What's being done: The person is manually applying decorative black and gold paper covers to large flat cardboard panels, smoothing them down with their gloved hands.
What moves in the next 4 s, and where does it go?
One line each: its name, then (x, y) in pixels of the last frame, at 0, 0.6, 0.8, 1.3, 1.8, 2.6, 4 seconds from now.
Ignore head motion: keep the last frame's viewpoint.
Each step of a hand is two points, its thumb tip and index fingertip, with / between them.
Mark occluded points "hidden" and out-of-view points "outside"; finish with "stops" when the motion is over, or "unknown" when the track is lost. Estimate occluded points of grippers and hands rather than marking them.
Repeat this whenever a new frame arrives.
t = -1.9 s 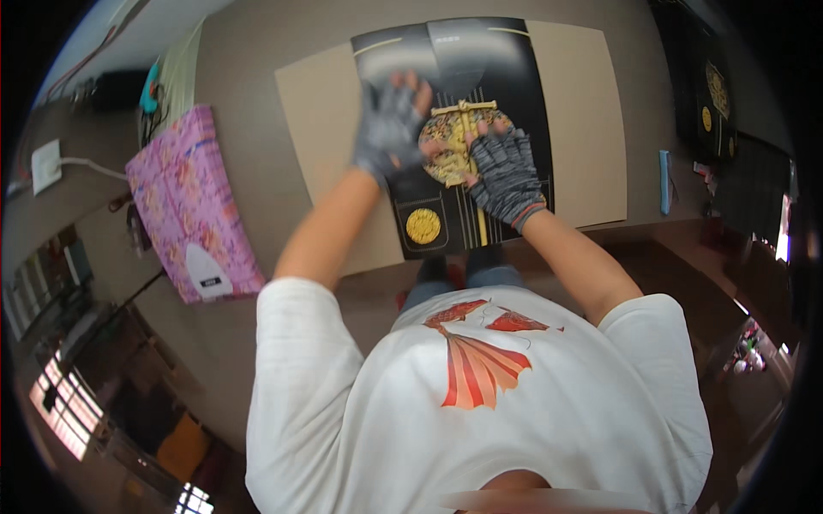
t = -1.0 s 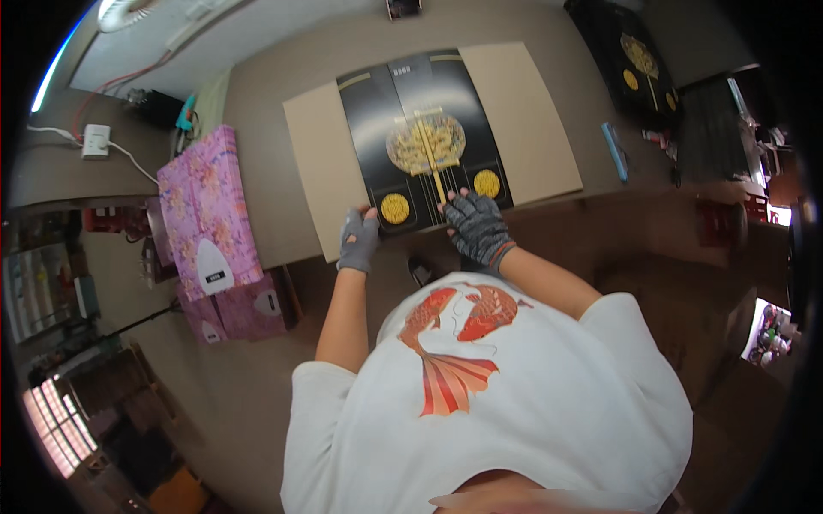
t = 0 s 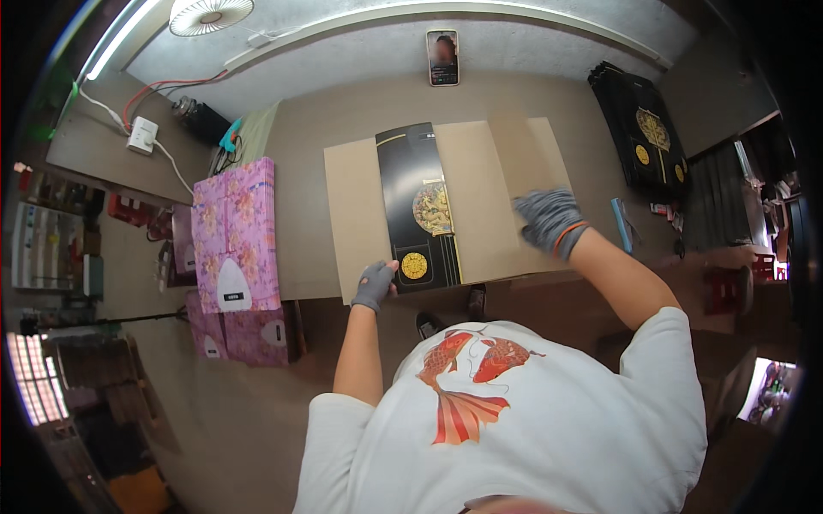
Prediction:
left hand: (397, 262)/(395, 275) (404, 268)/(385, 256) (447, 303)/(415, 255) (452, 299)/(435, 260) (456, 301)/(449, 265) (465, 313)/(450, 276) (433, 228)/(420, 206)
right hand: (525, 229)/(521, 205) (447, 254)/(457, 258) (448, 250)/(458, 252) (450, 252)/(460, 241) (452, 251)/(461, 241) (364, 130)/(357, 119) (495, 232)/(509, 181)

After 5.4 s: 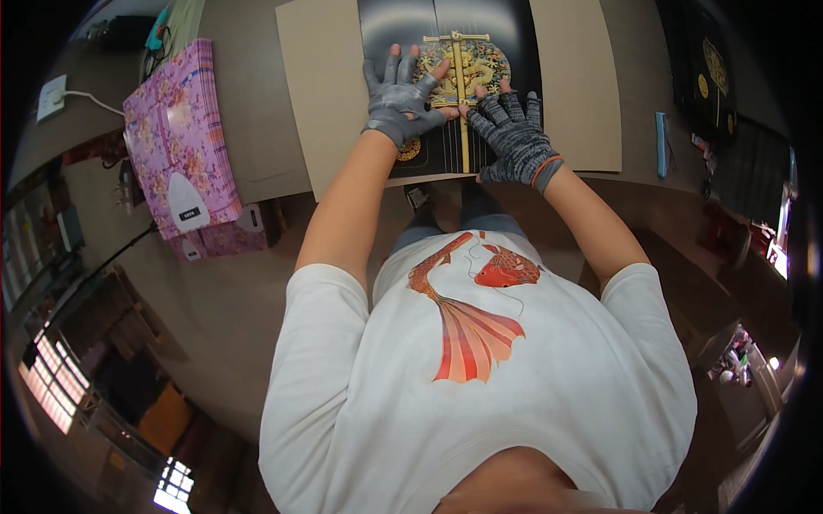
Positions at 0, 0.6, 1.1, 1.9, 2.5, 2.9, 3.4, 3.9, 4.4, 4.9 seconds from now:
black and gold printed paper sheet with brown back: (455, 71) (457, 62) (457, 62) (459, 61) (476, 73) (589, 83) (710, 65) stops
black and gold printed paper sheet with brown back: hidden hidden hidden hidden (329, 83) (329, 83) (329, 83) (451, 69) (458, 59) (475, 69)
left hand: (457, 114)/(446, 62) (458, 114)/(445, 62) (449, 123)/(441, 76) (447, 112)/(438, 65) (398, 141)/(397, 141) (509, 140)/(508, 146) (366, 128)/(342, 113) (334, 169)/(293, 160) (291, 140)/(296, 133) (352, 143)/(326, 84)
right hand: (487, 178)/(468, 105) (454, 153)/(463, 92) outside (503, 194)/(503, 152) (562, 138)/(554, 130) (585, 155)/(582, 159) (707, 113)/(704, 113) (626, 121)/(638, 109) (610, 120)/(620, 112) (614, 123)/(619, 90)

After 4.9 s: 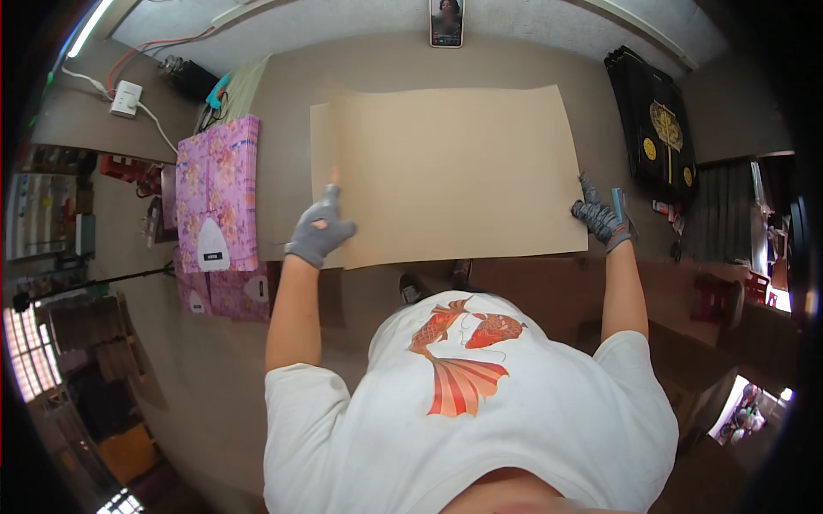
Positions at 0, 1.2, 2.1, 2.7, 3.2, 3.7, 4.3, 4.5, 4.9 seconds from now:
black and gold printed paper sheet with brown back: (450, 171) (472, 178) (471, 185) (474, 183) (444, 175) stops
left hand: (352, 224)/(338, 176) (438, 216)/(433, 151) (426, 227)/(429, 176) unknown
right hand: (573, 206)/(578, 177) (573, 215)/(580, 187) (567, 219)/(578, 193) (569, 217)/(580, 191) (447, 199)/(453, 165) (445, 211)/(447, 177) unknown

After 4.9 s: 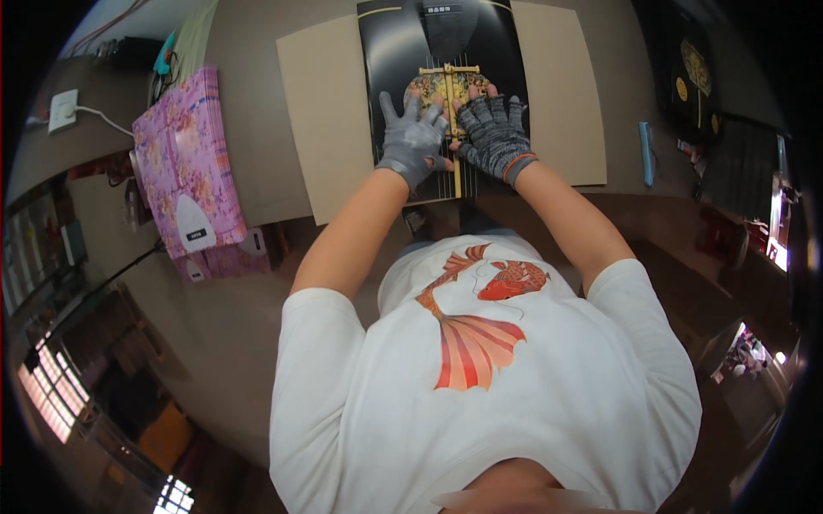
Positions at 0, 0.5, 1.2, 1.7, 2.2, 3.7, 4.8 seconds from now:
left hand: (452, 168)/(441, 114) (441, 178)/(438, 129) (443, 169)/(437, 113) (443, 165)/(427, 102) outside unknown
right hand: (456, 145)/(460, 98) outside (501, 227)/(500, 193) (446, 129)/(440, 95) (446, 138)/(440, 105) (526, 130)/(534, 111) (477, 121)/(479, 81)

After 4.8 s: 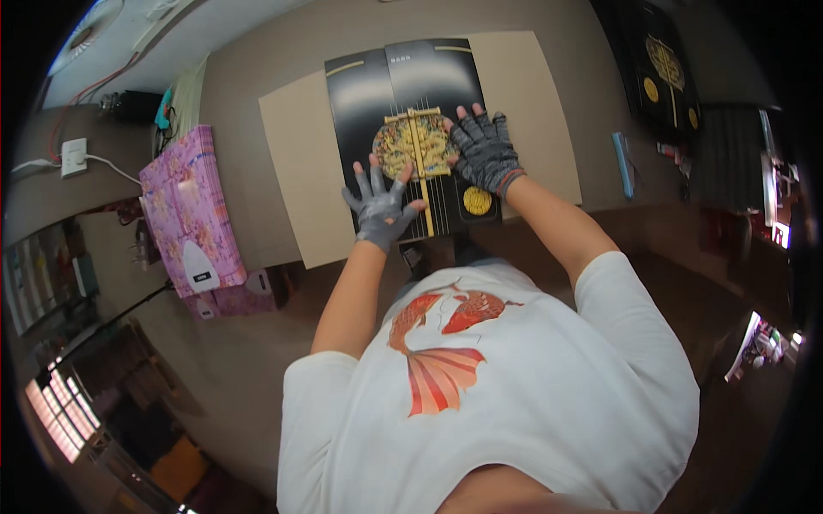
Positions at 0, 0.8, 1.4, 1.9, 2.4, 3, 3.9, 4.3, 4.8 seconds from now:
black and gold printed paper sheet with brown back: (413, 141) (411, 145) (423, 141) (431, 148) (599, 77) (664, 65) stops
black and gold printed paper sheet with brown back: hidden hidden hidden (424, 138) (424, 138) (424, 138) (423, 136) (418, 145) (444, 136)
left hand: (424, 206)/(408, 166) (421, 215)/(406, 174) (345, 212)/(347, 205) (383, 237)/(380, 240) (435, 214)/(433, 203) (345, 257)/(291, 242) (293, 226)/(297, 218) (307, 227)/(285, 185) (408, 192)/(396, 136)
right hand: (451, 159)/(450, 120) (453, 172)/(440, 144) (517, 217)/(523, 196) (512, 216)/(503, 211) (620, 160)/(618, 160) (679, 127)/(675, 125) (582, 155)/(581, 149) (563, 167)/(568, 142) (560, 174)/(566, 143)

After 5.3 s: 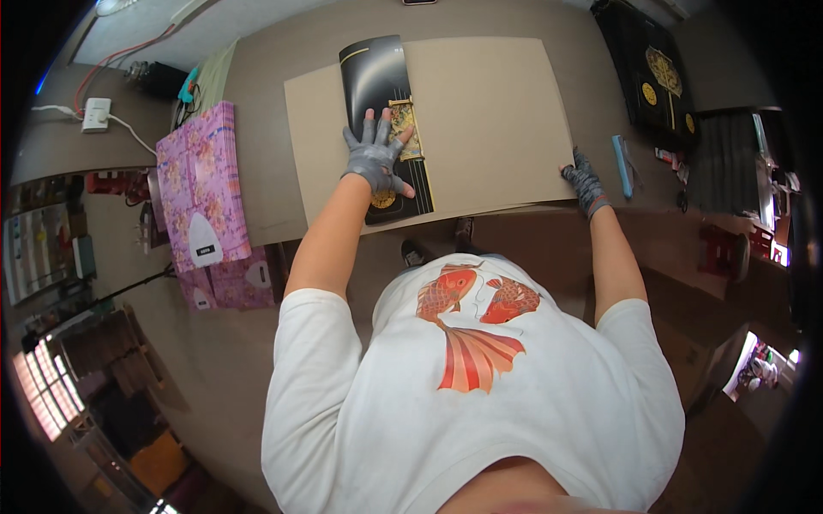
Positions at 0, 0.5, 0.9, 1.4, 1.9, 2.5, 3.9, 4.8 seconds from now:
black and gold printed paper sheet with brown back: (453, 123) (451, 127) (450, 128) (449, 126) (453, 124) (442, 129) (414, 129) (416, 131)
right hand: (557, 164)/(568, 148) (559, 162)/(571, 145) (559, 163)/(572, 146) (564, 167)/(573, 145) (576, 168)/(575, 142) (530, 106)/(541, 84) (442, 163)/(438, 128) (441, 168)/(437, 127)

